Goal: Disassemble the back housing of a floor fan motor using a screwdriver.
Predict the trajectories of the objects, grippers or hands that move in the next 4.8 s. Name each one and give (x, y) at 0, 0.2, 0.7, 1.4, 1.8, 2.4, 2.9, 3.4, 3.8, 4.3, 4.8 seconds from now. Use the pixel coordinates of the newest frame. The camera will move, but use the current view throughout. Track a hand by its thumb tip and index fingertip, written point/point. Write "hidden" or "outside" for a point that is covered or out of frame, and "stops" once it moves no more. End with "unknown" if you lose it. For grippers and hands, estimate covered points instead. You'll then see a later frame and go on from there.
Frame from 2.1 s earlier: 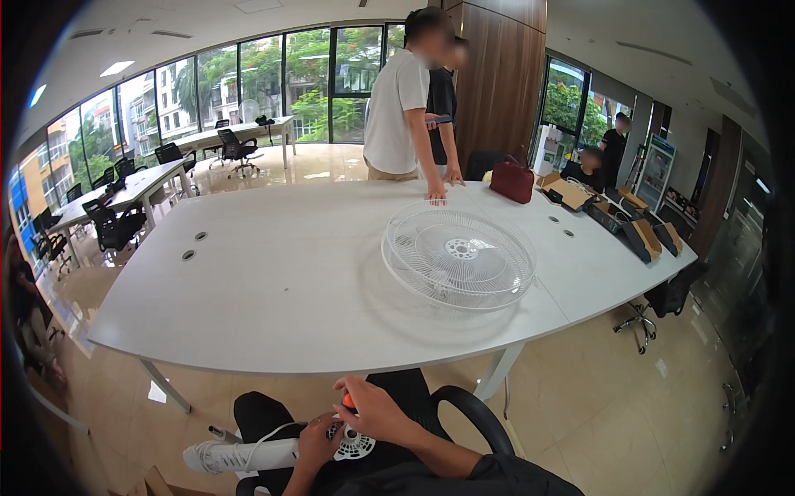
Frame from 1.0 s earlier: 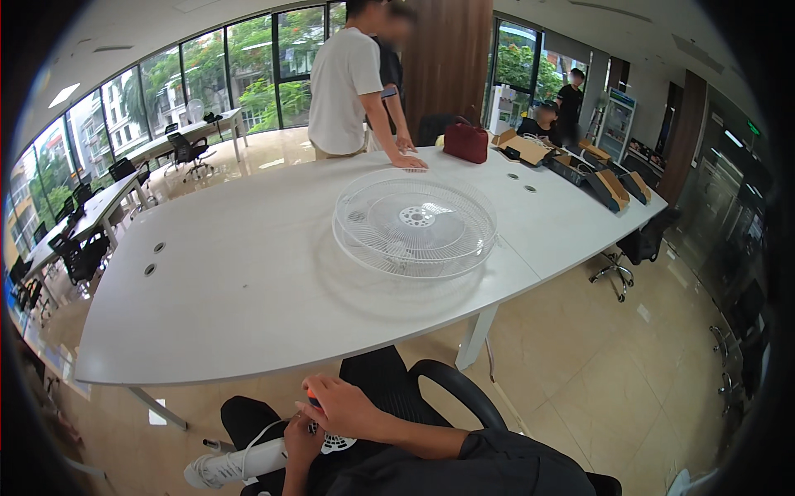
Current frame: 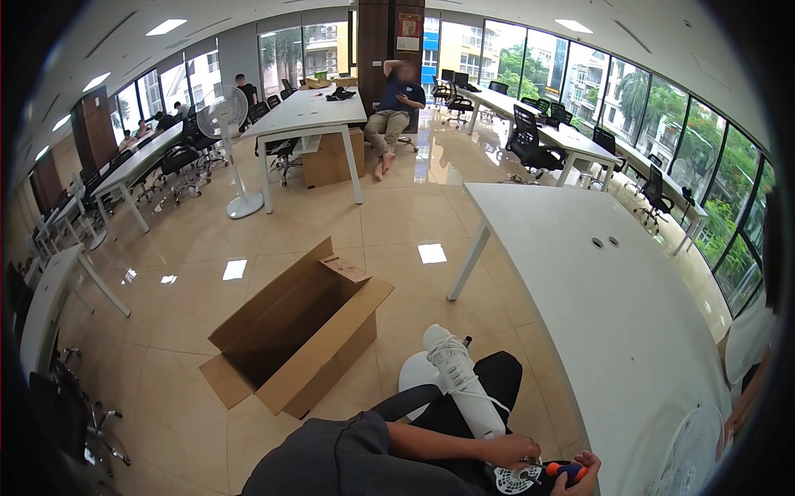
orange and blue screwdriver: (562, 470) (561, 473) (565, 472) (568, 468) (566, 471) (568, 471) (567, 470) (569, 474) (575, 474) (578, 482) outside
white fan motor with column and cord: (479, 413) (480, 415) (479, 412) (484, 417) (483, 419) (483, 419) (484, 418) (484, 419) (485, 419) (485, 419) (488, 426)
small metal screw: hidden hidden hidden hidden hidden hidden hidden hidden hidden (528, 458) (570, 431)
left hand: (526, 468)/(531, 463) (525, 469)/(532, 463) (526, 468)/(532, 461) (515, 463)/(530, 459) (512, 461)/(531, 456) (512, 460)/(530, 456) (511, 460)/(530, 456) (513, 462)/(531, 456) (520, 470)/(535, 456) (522, 465)/(527, 459) (599, 400)/(598, 397)
right hand: (570, 460)/(580, 459) (566, 471)/(585, 467) (573, 463)/(593, 460) (570, 468)/(586, 462) (567, 471)/(583, 462) (567, 469)/(586, 462) (570, 469)/(589, 460) (571, 471)/(593, 463) (580, 473)/(600, 465) (588, 479)/(607, 472) (526, 471)/(527, 460)

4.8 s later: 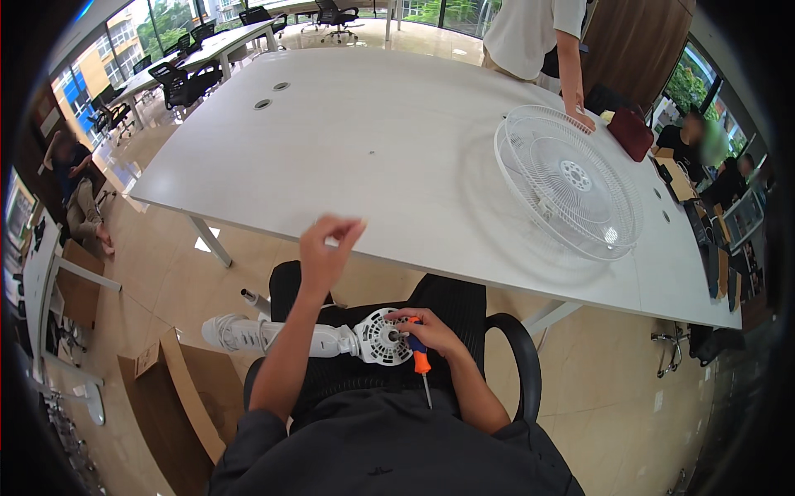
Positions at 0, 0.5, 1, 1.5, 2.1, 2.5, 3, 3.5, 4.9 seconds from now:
orange and blue screwdriver: (419, 352) (413, 353) (429, 341) (440, 312) (434, 314) (428, 310) (415, 308) (416, 309) (421, 311)
white fan motor with column and cord: (320, 340) (319, 341) (314, 339) (310, 342) (309, 341) stops
small metal screw: (371, 274) (369, 215) (367, 158) stops
left hand: (360, 226)/(357, 225) (370, 166)/(362, 159) (394, 331)/(385, 299) (399, 359)/(396, 325) (398, 356)/(395, 325) (397, 355)/(396, 324) (392, 364)/(385, 325) stops
right hand: (397, 326)/(386, 318) (394, 328)/(380, 318) (414, 302)/(409, 307) (437, 291)/(449, 295) (426, 298)/(440, 298) (424, 298)/(445, 292) (410, 306)/(422, 289) (419, 302)/(422, 286) (419, 311)/(422, 287)

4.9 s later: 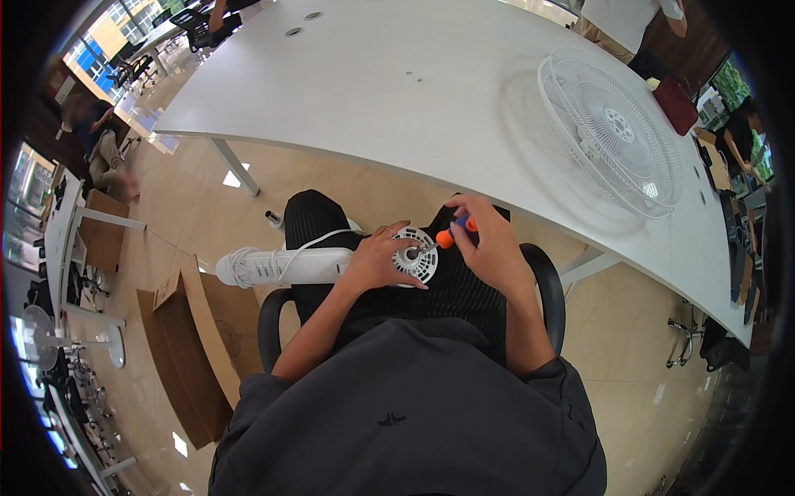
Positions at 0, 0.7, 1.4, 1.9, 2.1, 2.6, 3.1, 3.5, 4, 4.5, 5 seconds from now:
right hand: (451, 231)/(458, 205) (452, 235)/(458, 204) (453, 234)/(465, 208) (439, 239)/(453, 210) (456, 231)/(470, 205) (445, 241)/(464, 217) (460, 232)/(477, 213) (451, 233)/(465, 207) (447, 233)/(454, 207) (450, 233)/(456, 206) (454, 228)/(464, 206)

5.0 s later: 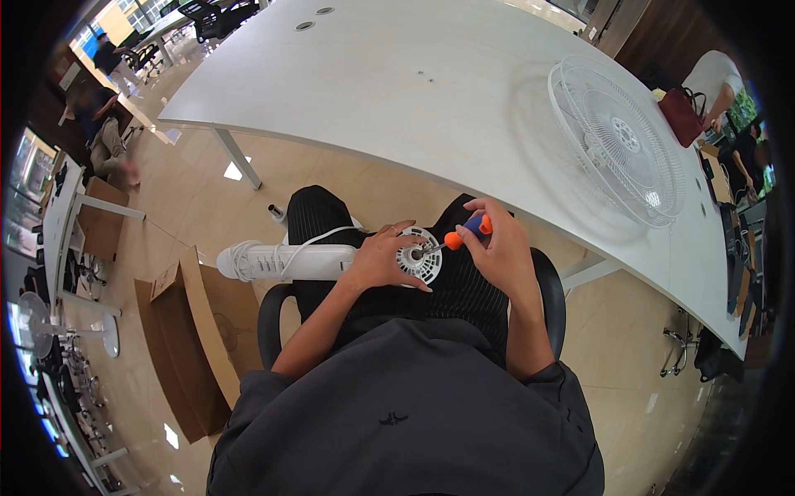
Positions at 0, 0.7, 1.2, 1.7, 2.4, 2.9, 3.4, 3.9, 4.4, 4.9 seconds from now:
orange and blue screwdriver: (462, 234) (500, 226) (467, 222) (464, 287) (451, 285) (455, 286) (479, 255) (451, 243) stops
white fan motor with column and cord: (329, 262) (328, 261) (325, 261) (328, 261) (344, 253) (349, 251) (328, 259) (327, 256) stops
small metal screw: hidden (414, 237) (394, 235) hidden hidden hidden (426, 96) stops
left hand: (422, 289)/(424, 244) (411, 257)/(414, 224) (391, 237)/(395, 244) (379, 226)/(387, 230) (440, 108)/(432, 103) (429, 107)/(424, 92) (411, 292)/(406, 227) (413, 285)/(404, 221) (411, 284)/(404, 222) (404, 284)/(406, 229)
right hand: (462, 230)/(472, 209) (519, 212)/(530, 199) (481, 210)/(491, 199) (438, 257)/(432, 240) (425, 266)/(429, 254) (428, 270)/(432, 255) (463, 244)/(484, 234) (440, 233)/(460, 227) (444, 229)/(463, 225) (439, 233)/(453, 222)

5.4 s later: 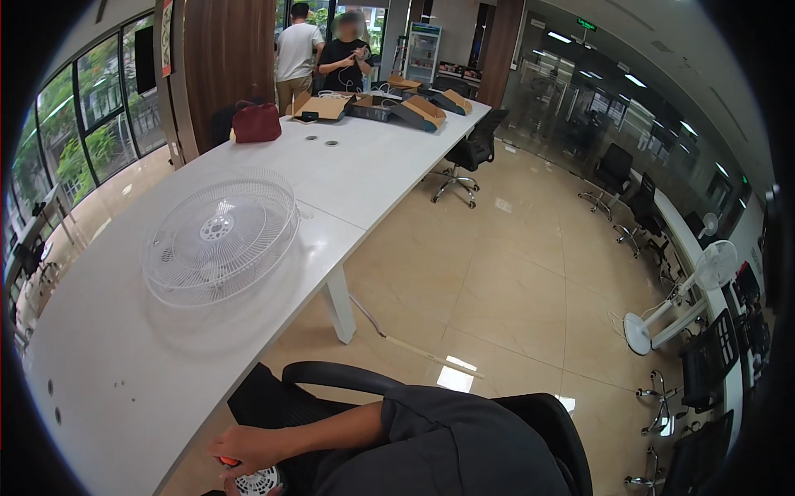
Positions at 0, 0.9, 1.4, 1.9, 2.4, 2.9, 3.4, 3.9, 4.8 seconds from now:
orange and blue screwdriver: (229, 461) (240, 466) (235, 475) (236, 473) (235, 465) (239, 474) (237, 460) (240, 459) (245, 462)
white fan motor with column and cord: (256, 484) (254, 484) (257, 489) (257, 489) (256, 484) outside stops
left hand: (266, 491)/(236, 479) (266, 489)/(241, 478) (267, 491)/(242, 480) (266, 491)/(243, 481) (265, 487)/(241, 478) outside/(239, 484) (287, 490)/(231, 476) stops
right hand: (229, 485)/(224, 465) (224, 469)/(226, 444) (239, 484)/(221, 472) (237, 482)/(222, 472) (238, 477)/(222, 460) (237, 478)/(227, 460) (236, 463)/(226, 445) (238, 461)/(228, 444) (227, 459)/(242, 438)

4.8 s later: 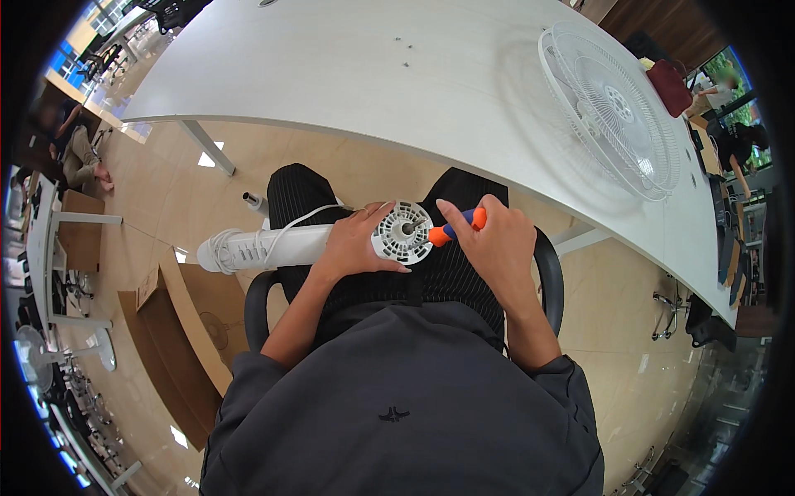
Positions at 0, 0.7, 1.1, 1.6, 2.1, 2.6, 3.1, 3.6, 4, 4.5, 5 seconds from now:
orange and blue screwdriver: (450, 229) (436, 233) (442, 232) (438, 242) (447, 235) (441, 238) (441, 234) (446, 235) (443, 236) stops
right hand: (446, 207)/(483, 221) (429, 242)/(449, 219) (446, 231)/(457, 210) (447, 244)/(444, 219) (454, 224)/(469, 205) (445, 234)/(453, 208) (452, 228)/(454, 198) (455, 222)/(463, 201) (452, 234)/(458, 209) (450, 244)/(452, 216) (445, 240)/(451, 211)

